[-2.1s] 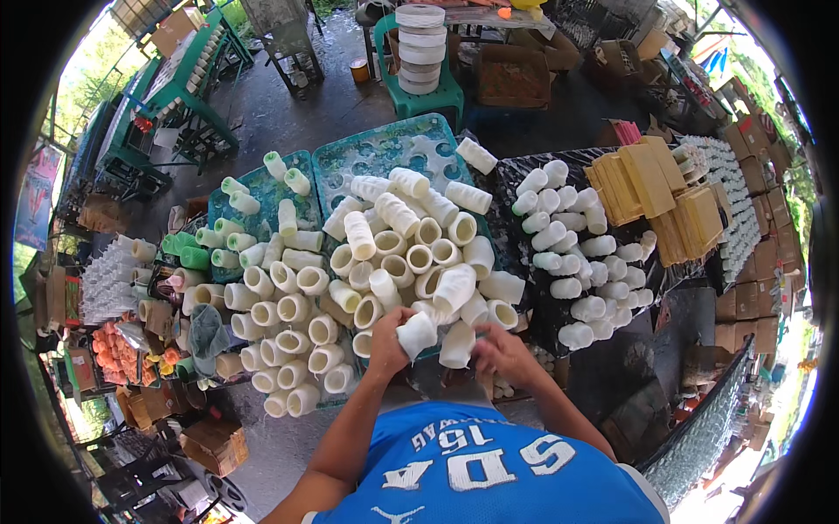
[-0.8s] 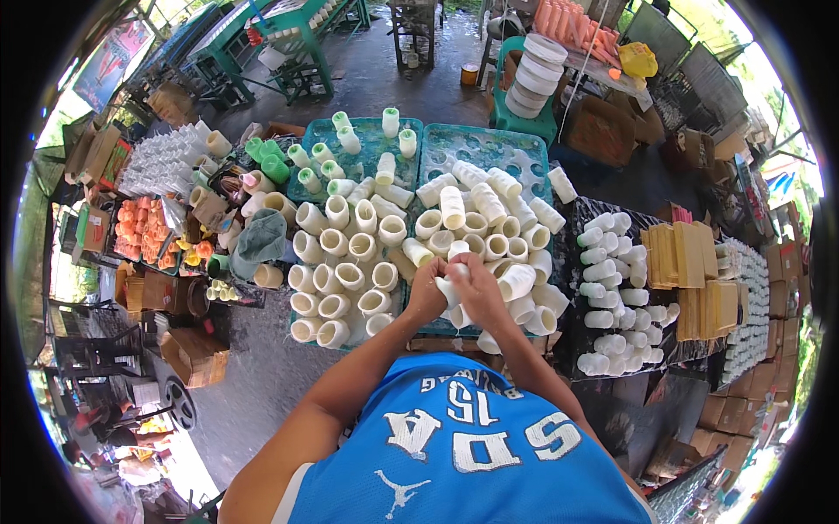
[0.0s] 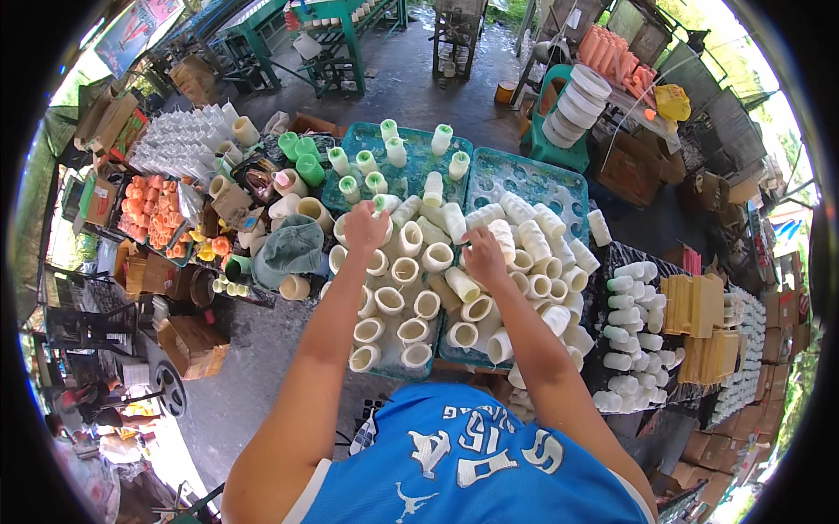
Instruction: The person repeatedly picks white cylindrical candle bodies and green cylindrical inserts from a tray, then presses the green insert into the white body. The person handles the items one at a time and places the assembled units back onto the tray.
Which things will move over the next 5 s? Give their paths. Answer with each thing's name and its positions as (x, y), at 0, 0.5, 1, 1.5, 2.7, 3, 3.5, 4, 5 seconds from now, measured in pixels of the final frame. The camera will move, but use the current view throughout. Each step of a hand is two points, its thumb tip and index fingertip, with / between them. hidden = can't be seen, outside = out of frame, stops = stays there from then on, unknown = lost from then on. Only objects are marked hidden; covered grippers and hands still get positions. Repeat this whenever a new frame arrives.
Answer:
white rubber candle mold: (388, 203) (371, 188) (468, 191) (562, 318) (548, 342) (555, 337) (545, 330) (575, 332) (549, 338)
white candle with green tip: (380, 202) (413, 195) (470, 185) (571, 321) (553, 350) (556, 349) (543, 345) (573, 346) (544, 362)
left hand: (388, 214)/(373, 207) (386, 187)/(372, 179) (468, 211)/(456, 169) (530, 299)/(540, 271) (517, 305)/(536, 296) (514, 304)/(534, 306) (501, 304)/(526, 295) (528, 315)/(545, 295) (510, 316)/(532, 309)
right hand: (462, 248)/(465, 238) (501, 349)/(506, 343) (514, 309)/(521, 291) (561, 305)/(537, 293) (553, 334)/(544, 306) (566, 328)/(549, 312) (552, 315)/(535, 311) (559, 333)/(570, 298) (560, 329)/(543, 313)

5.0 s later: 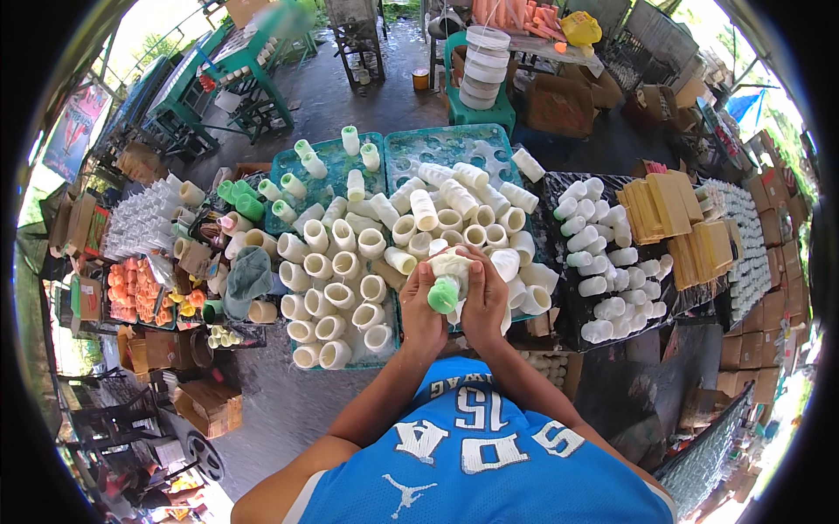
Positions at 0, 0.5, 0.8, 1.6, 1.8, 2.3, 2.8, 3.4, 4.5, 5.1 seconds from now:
white rubber candle mold: (450, 269) (450, 269) (423, 255) (388, 261) (401, 259) (417, 257) (430, 247) (436, 261) (430, 285) (451, 247)
white candle with green tip: (444, 291) (447, 289) (429, 268) (403, 276) (415, 270) (409, 274) (445, 274) (439, 299) (431, 327) (509, 324)
left hand: (421, 264)/(447, 253) (421, 263)/(443, 254) (403, 267)/(418, 240) (365, 269)/(380, 254) (374, 267)/(391, 255) (390, 257)/(408, 242) (416, 262)/(416, 226) (404, 254)/(428, 246) (400, 264)/(420, 267) (442, 217)/(444, 227)
right hand: (476, 262)/(459, 252) (470, 255)/(452, 254) (444, 246)/(422, 234) (411, 247)/(399, 242) (421, 241)/(410, 238) (427, 237)/(419, 233) (466, 243)/(447, 225) (461, 252)/(448, 252) (441, 256)/(432, 277) (493, 307)/(488, 317)

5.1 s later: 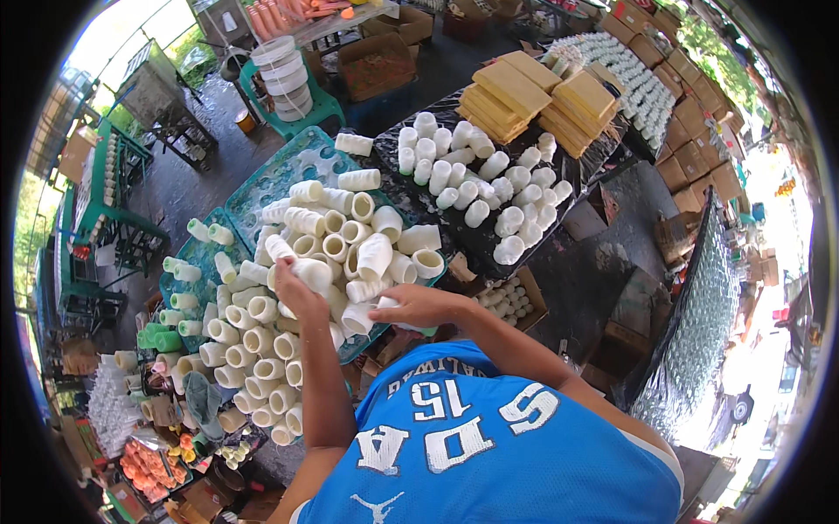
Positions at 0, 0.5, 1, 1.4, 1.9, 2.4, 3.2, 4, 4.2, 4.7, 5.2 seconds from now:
white rubber candle mold: (312, 275) (374, 262) (415, 278) (422, 301) (378, 300) (364, 305) (337, 272) (332, 283) (332, 283) hidden hidden
white candle with green tip: (400, 312) (491, 240) stops
white rubber candle mold: (222, 234) (222, 234) (222, 234) (222, 234) (222, 234) (222, 234) (222, 234) (222, 234) (222, 231) (304, 273) (317, 300)
white candle with green tip: (215, 231) (215, 231) (215, 231) (215, 231) (215, 231) (215, 231) (215, 231) (215, 231) (220, 228) (293, 269) (309, 301)
left hand: (286, 257)/(296, 262) (347, 251)/(370, 244) (382, 274)/(417, 261) (425, 304)/(418, 270) (381, 293)/(360, 281) (359, 289)/(353, 293) (322, 312)/(318, 305) (232, 231)/(213, 228) (233, 227)/(219, 221) (332, 280)/(305, 252) (297, 306)/(303, 274)
right hand: (370, 310)/(380, 316) (487, 243)/(487, 229) (491, 239)/(491, 225) (419, 278)/(427, 293) (374, 310)/(392, 300) (376, 321)/(376, 320) (359, 286)/(345, 277) (358, 333)/(357, 324) (376, 328)/(375, 319) (332, 253)/(318, 256) (323, 277)/(311, 296)

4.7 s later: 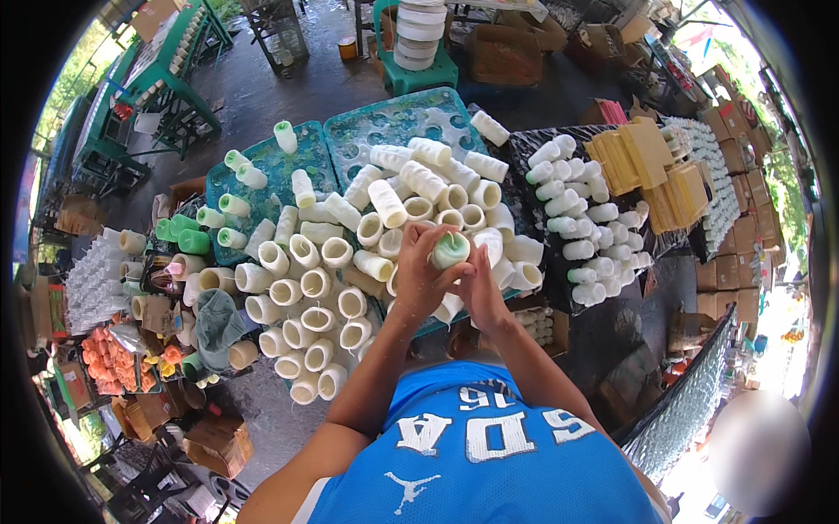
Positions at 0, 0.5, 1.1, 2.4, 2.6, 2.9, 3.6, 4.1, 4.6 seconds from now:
white rubber candle mold: (450, 250) (454, 285) (453, 283) (433, 287) (445, 301) (442, 285) (439, 280) (428, 283) (439, 277)
white candle with green tip: (452, 245) (459, 287) (458, 287) (434, 299) (445, 317) (440, 301) (445, 306) (420, 310) (441, 302)
left hand: (470, 268)/(454, 228) (428, 282)/(435, 247) (424, 279)/(435, 246) (409, 282)/(427, 248) (417, 286)/(441, 252) (417, 276)/(433, 244) (402, 273)/(429, 251) (395, 272)/(412, 257) (402, 283)/(428, 249)
right hand: (484, 242)/(448, 232) (468, 263)/(441, 275) (474, 264)/(446, 263) (453, 277)/(434, 247) (467, 285)/(445, 251) (464, 275)/(456, 241) (474, 269)/(448, 246) (456, 266)/(439, 261) (459, 255)/(436, 244)

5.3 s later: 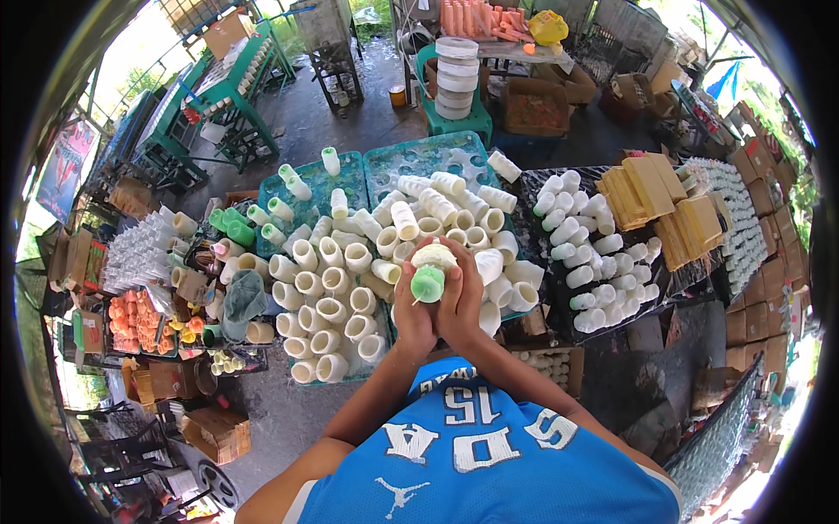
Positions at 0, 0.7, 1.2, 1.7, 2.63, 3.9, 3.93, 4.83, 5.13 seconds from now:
white rubber candle mold: (433, 261) (429, 257) (435, 271) (438, 269) (423, 260) (418, 260) (420, 260) (428, 276) (432, 279)
white candle with green tip: (427, 282) (416, 278) (429, 307) (427, 307) (404, 295) (414, 299) (416, 301) (445, 323) (442, 327)
left hand: (402, 265)/(427, 243) (391, 268)/(425, 234) (386, 265)/(417, 238) (403, 252)/(433, 248) (389, 244)/(419, 236) (384, 261)/(406, 246) (386, 260)/(408, 247) (406, 259)/(424, 263) (410, 261)/(426, 266)
right hand: (453, 267)/(445, 241) (432, 276)/(443, 227) (466, 279)/(458, 237) (464, 266)/(447, 255) (425, 272)/(431, 237) (440, 259)/(429, 248) (442, 258)/(430, 248) (446, 246)/(432, 256) (443, 245)/(428, 255)

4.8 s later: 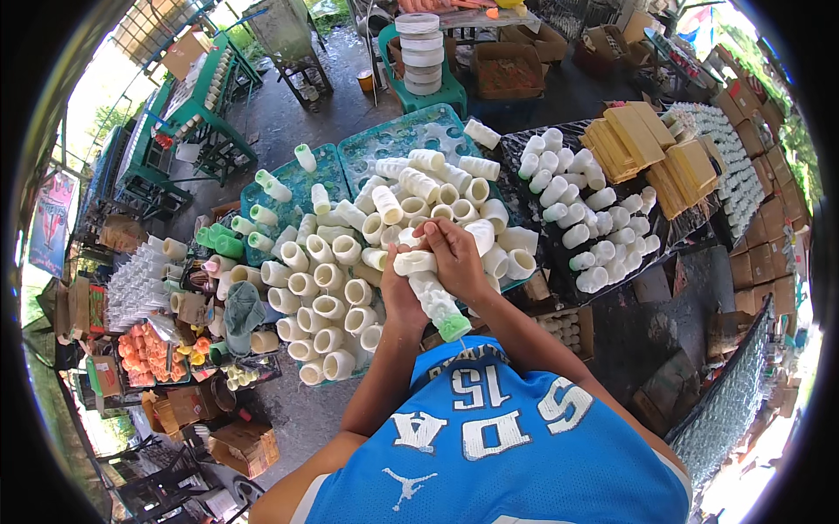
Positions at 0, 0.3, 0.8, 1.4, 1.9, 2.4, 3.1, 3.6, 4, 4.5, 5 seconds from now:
white rubber candle mold: (414, 259) (420, 262) (482, 233) (494, 230) (485, 259) (504, 262) (523, 266) (458, 263) (419, 271) (407, 278) (391, 255)
white candle with green tip: (439, 305) (437, 310) (498, 259) (605, 257) (594, 192) (591, 203) stops
left hand: (390, 245)/(408, 246) (395, 246)/(412, 248) (455, 208)/(467, 219) (474, 207)/(492, 210) (466, 250)/(491, 246) (481, 258)/(501, 250) (513, 267)/(520, 245) (452, 268)/(445, 252) (423, 286)/(409, 266) (411, 289)/(400, 283) (394, 267)/(382, 249)
right hand: (427, 225)/(415, 237) (424, 225)/(411, 238) (478, 250)/(475, 257) (590, 257)/(595, 249) (590, 198)/(599, 190) (584, 206)/(592, 204) (522, 277)/(516, 266) (463, 271)/(469, 262) (423, 275)/(429, 258) (412, 293)/(415, 279) (398, 253)/(391, 241)

